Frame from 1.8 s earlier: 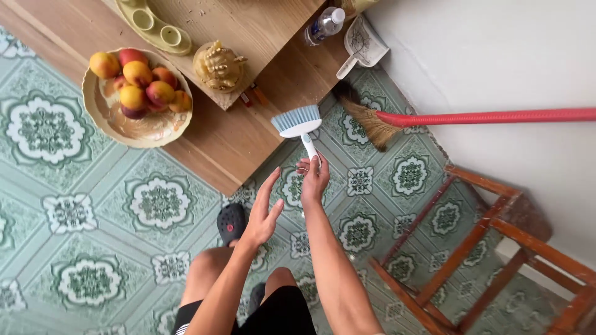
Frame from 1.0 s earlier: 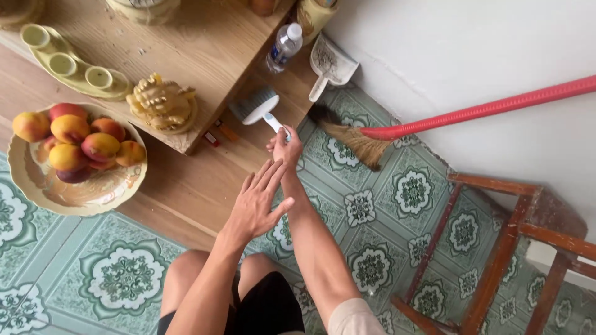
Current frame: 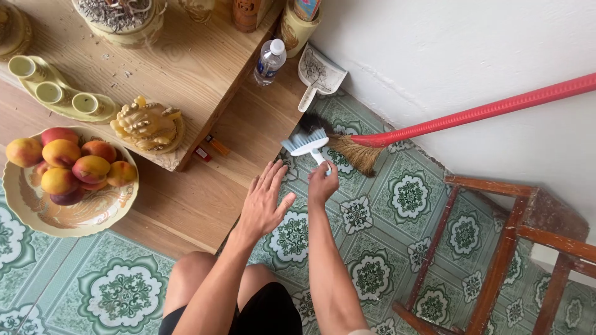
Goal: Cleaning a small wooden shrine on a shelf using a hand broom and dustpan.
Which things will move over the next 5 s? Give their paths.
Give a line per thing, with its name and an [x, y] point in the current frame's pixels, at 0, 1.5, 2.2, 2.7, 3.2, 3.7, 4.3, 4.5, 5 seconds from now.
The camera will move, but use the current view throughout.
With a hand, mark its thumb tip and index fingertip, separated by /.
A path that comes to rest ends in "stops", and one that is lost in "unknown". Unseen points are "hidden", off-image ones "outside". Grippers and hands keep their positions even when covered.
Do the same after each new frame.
small white hand brush with light blue bristles: [310, 148] [129, 233] [216, 208] [196, 212] [112, 238] [164, 185] [174, 199] [235, 196] [164, 182]
left hand: [296, 194]/[282, 166] [175, 263]/[158, 235] [226, 267]/[213, 242] [206, 267]/[194, 248] [179, 267]/[151, 250] [185, 275]/[172, 262] [186, 273]/[173, 260] [185, 270]/[174, 256] [175, 269]/[160, 260]
right hand: [325, 161]/[324, 159] [185, 244]/[183, 231] [234, 229]/[238, 219] [218, 218]/[223, 212] [161, 239]/[157, 225] [200, 191]/[198, 188] [208, 205]/[209, 198] [249, 206]/[252, 201] [184, 207]/[189, 193]

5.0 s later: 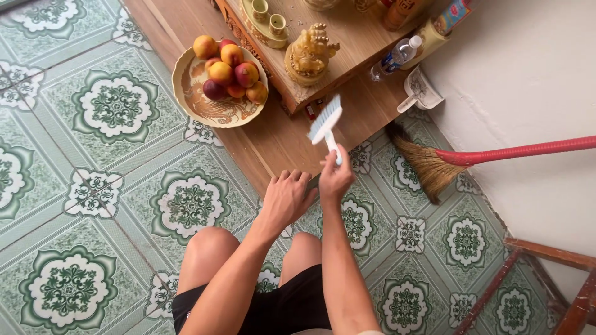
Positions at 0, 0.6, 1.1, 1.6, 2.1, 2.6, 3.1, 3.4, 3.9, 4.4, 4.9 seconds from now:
small white hand brush with light blue bristles: [327, 127] [306, 127] [277, 150] [309, 123] [288, 144] [276, 109] [299, 147] [296, 141] [287, 146] [308, 166] [282, 170]
left hand: [314, 192]/[304, 181] [312, 192]/[302, 183] [312, 188]/[301, 168] [315, 189]/[305, 182] [316, 187]/[305, 179] [311, 191]/[300, 181] [314, 192]/[312, 171] [311, 193]/[304, 185] [311, 193]/[302, 179] [315, 195]/[302, 185] [321, 202]/[310, 190]
right hand: [333, 151]/[337, 144] [315, 154]/[315, 149] [302, 166]/[299, 164] [333, 158]/[331, 150] [317, 161]/[314, 159] [289, 127]/[289, 122] [323, 168]/[320, 166] [325, 173]/[321, 168] [316, 171]/[314, 167] [332, 182]/[331, 180] [313, 179]/[313, 175]

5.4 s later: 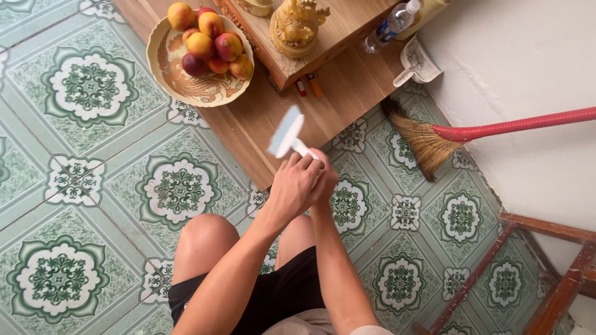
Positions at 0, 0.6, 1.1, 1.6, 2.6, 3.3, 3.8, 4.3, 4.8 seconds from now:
small white hand brush with light blue bristles: [292, 138] [245, 139] [279, 142] [273, 154] [353, 112] [354, 138] [304, 19] outside outside
left hand: [324, 177]/[318, 163] [302, 171]/[298, 163] [301, 165]/[295, 152] [307, 163]/[300, 152] [309, 158]/[305, 148] [286, 139]/[280, 125] [127, 148]/[111, 129] outside outside
right hand: [315, 159]/[314, 151] [245, 145]/[246, 141] [279, 162]/[279, 160] [280, 166]/[285, 162] [359, 119]/[361, 117] [368, 159]/[374, 155] [343, 44]/[344, 44] outside outside

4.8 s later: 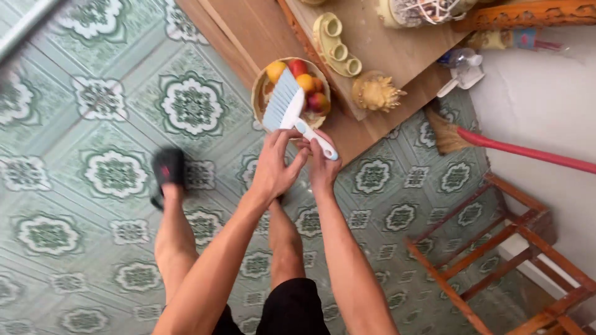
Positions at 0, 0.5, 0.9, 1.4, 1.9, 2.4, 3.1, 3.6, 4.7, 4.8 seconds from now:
small white hand brush with light blue bristles: [293, 114] [224, 62] [266, 34] outside [261, 32] [202, 2] [200, 12] outside outside outside
left hand: [304, 153]/[298, 136] [202, 119]/[202, 101] [209, 55]/[209, 36] [207, 31]/[209, 21] [198, 21]/[199, 15] [201, 18]/[200, 18] [208, 30]/[206, 28] [213, 28]/[208, 24] outside outside
right hand: [315, 141]/[315, 131] [230, 86]/[234, 80] [257, 42]/[263, 42] [203, 40]/[214, 34] [237, 43]/[248, 34] [189, 54]/[202, 41] [207, 47]/[212, 34] [209, 25]/[214, 12] outside outside

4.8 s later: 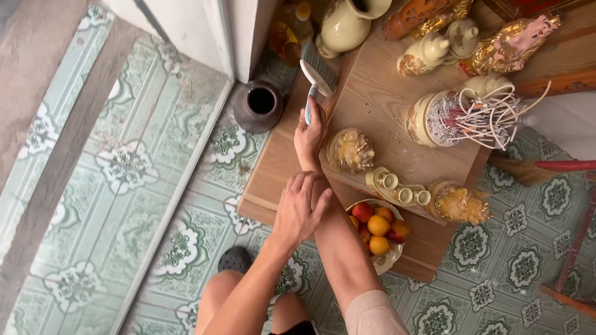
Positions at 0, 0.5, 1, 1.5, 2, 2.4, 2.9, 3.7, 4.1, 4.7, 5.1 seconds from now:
small white hand brush with light blue bristles: [316, 79] [308, 105] [305, 103] [273, 172] [256, 183] [285, 161] [308, 154] [298, 166] [310, 128] [311, 138] [304, 157]
left hand: [328, 192]/[319, 176] [311, 170]/[304, 158] [307, 162]/[297, 153] [247, 199]/[245, 188] [250, 233]/[248, 218] [268, 231]/[263, 218] [285, 222]/[279, 209] [290, 206]/[283, 196] [292, 203]/[286, 193] [295, 200]/[291, 188] [293, 196]/[288, 187]
right hand: [303, 110]/[310, 96] [302, 118]/[307, 113] [298, 117]/[303, 115] [271, 195]/[275, 182] [262, 207]/[264, 191] [278, 183]/[283, 172] [297, 181]/[303, 169] [291, 186]/[297, 177] [300, 152]/[304, 144] [302, 169]/[306, 158] [296, 176]/[300, 168]

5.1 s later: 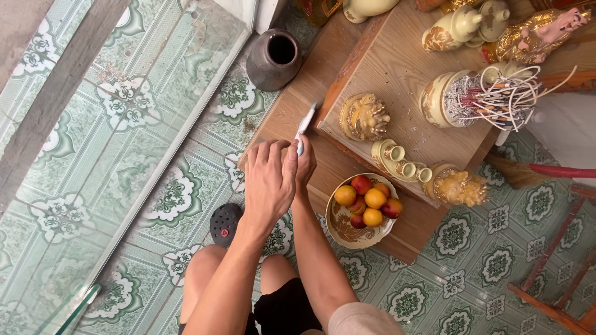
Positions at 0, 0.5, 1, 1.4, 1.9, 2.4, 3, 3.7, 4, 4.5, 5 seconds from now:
small white hand brush with light blue bristles: [305, 124] [318, 107] [304, 133] [313, 109] [319, 100] [293, 133] [263, 125] [270, 129] [325, 152] [289, 149] [323, 146]
left hand: [293, 152]/[288, 144] [291, 155]/[285, 146] [292, 156]/[286, 146] [291, 156]/[285, 145] [291, 156]/[284, 147] [293, 158]/[287, 149] [298, 163]/[291, 153] [291, 163]/[285, 153] [300, 163]/[292, 152] [311, 167]/[302, 157] [308, 199]/[296, 183]
right hand: [294, 141]/[299, 135] [307, 124]/[312, 118] [306, 137]/[307, 135] [305, 120]/[307, 119] [310, 110]/[310, 110] [289, 153]/[292, 147] [268, 156]/[273, 147] [269, 155]/[273, 146] [307, 164]/[314, 159] [284, 189]/[288, 173] [301, 171]/[313, 156]

